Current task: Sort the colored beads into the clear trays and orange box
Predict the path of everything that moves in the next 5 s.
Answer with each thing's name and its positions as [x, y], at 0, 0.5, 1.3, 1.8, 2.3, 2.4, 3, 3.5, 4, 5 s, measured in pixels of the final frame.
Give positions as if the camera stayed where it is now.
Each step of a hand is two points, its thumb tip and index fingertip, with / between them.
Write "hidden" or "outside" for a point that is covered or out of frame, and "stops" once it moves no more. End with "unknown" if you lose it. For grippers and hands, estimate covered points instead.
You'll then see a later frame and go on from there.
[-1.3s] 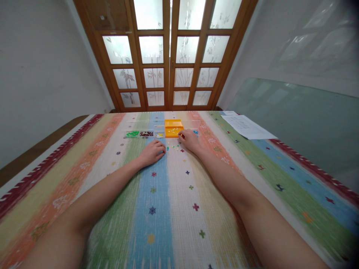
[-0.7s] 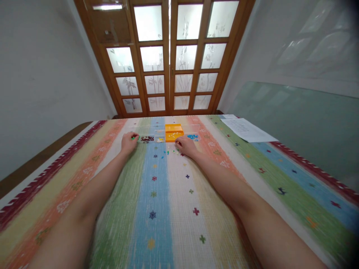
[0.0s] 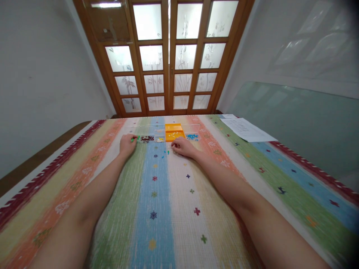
left hand: [136, 139]/[138, 138] [147, 144]/[150, 144] [153, 148]/[155, 149] [158, 149]/[160, 150] [165, 156]/[169, 154] [167, 159]/[171, 154] [166, 159]/[171, 154] [162, 155]/[166, 150] [149, 144]/[153, 140] [147, 145]/[151, 140]
right hand: [174, 147]/[172, 147] [171, 147]/[170, 148] [178, 137]/[175, 135] [170, 153]/[167, 154] [181, 138]/[180, 139] [186, 134]/[185, 134] [194, 133]/[191, 133] [190, 134]/[188, 135] [189, 135]/[187, 135] [175, 144]/[173, 146]

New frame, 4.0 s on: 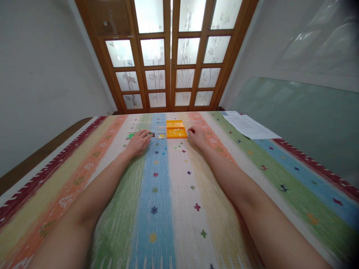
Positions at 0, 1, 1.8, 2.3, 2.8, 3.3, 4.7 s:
left hand: [150, 141]/[154, 137] [148, 141]/[152, 137] [156, 147]/[161, 141] [162, 151]/[166, 149] [175, 159]/[178, 152] [169, 157]/[175, 155] [164, 151]/[169, 149]
right hand: [191, 131]/[188, 132] [176, 141]/[175, 143] [165, 153]/[165, 154] [187, 132]/[186, 133] [194, 131]/[193, 132] [185, 134]/[184, 135] [173, 145]/[172, 147]

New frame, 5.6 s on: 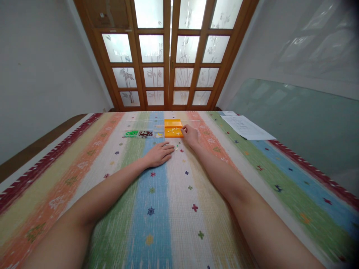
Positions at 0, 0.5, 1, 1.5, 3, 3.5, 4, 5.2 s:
left hand: [172, 156]/[176, 151] [179, 155]/[181, 149] [179, 152]/[182, 149] [164, 142]/[167, 140] [157, 145]/[160, 142] [173, 155]/[177, 151] [153, 139]/[158, 135] [156, 146]/[159, 143]
right hand: [183, 129]/[182, 130] [186, 128]/[185, 130] [186, 129]/[185, 130] [184, 131]/[183, 132] [181, 132]/[179, 130] [181, 132]/[178, 132] [179, 135]/[176, 135] [177, 146]/[177, 147]

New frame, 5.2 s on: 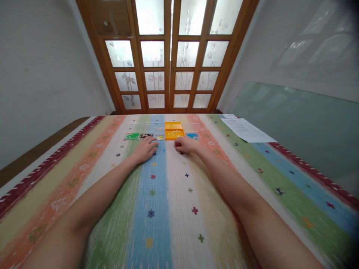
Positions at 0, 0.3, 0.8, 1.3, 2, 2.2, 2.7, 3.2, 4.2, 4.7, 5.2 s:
left hand: [157, 148]/[160, 145] [164, 156]/[168, 152] [162, 152]/[165, 151] [156, 147]/[158, 148] [160, 151]/[163, 151] [163, 154]/[166, 152] [177, 164]/[181, 157] [170, 158]/[174, 156] [161, 150]/[163, 149] stops
right hand: [178, 149]/[177, 150] [178, 143]/[177, 144] [182, 132]/[179, 131] [164, 152]/[164, 151] [189, 132]/[187, 133] [193, 133]/[191, 132] [183, 137]/[180, 137] [177, 149]/[175, 149] [182, 136]/[180, 136] [179, 141]/[179, 142] [175, 142]/[176, 143]

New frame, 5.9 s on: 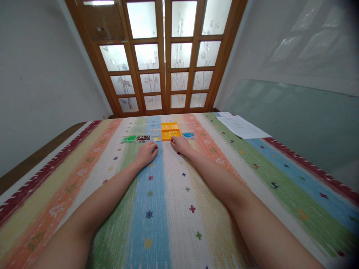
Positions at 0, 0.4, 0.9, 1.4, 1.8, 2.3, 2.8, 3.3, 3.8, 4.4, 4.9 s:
left hand: [158, 149]/[158, 150] [158, 148]/[158, 148] [163, 135]/[164, 133] [164, 142]/[165, 140] [164, 143]/[166, 139] [164, 143]/[165, 139] [163, 144]/[165, 141] [163, 144]/[165, 141] [162, 143]/[162, 139] [160, 139]/[160, 135] [159, 139]/[159, 131]
right hand: [172, 141]/[172, 142] [177, 134]/[176, 133] [181, 133]/[179, 132] [190, 127]/[187, 123] [188, 130]/[185, 125] [189, 140]/[186, 136] unknown

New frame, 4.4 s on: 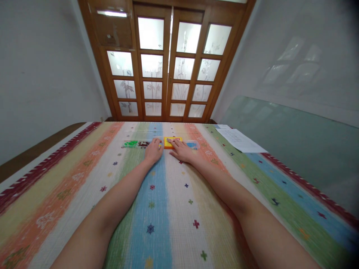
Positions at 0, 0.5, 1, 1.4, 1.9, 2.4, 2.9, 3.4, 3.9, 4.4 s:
left hand: [162, 147]/[162, 143] [161, 146]/[161, 139] [161, 149]/[160, 150] [157, 143]/[158, 141] [145, 143]/[146, 140] [143, 152]/[145, 146] [146, 151]/[147, 145] [129, 140]/[130, 133] [129, 151]/[132, 145] [130, 150]/[131, 147]
right hand: [170, 152]/[170, 141] [172, 152]/[171, 142] [174, 150]/[172, 142] [179, 147]/[175, 142] [176, 148]/[175, 142] [170, 151]/[169, 145] stops

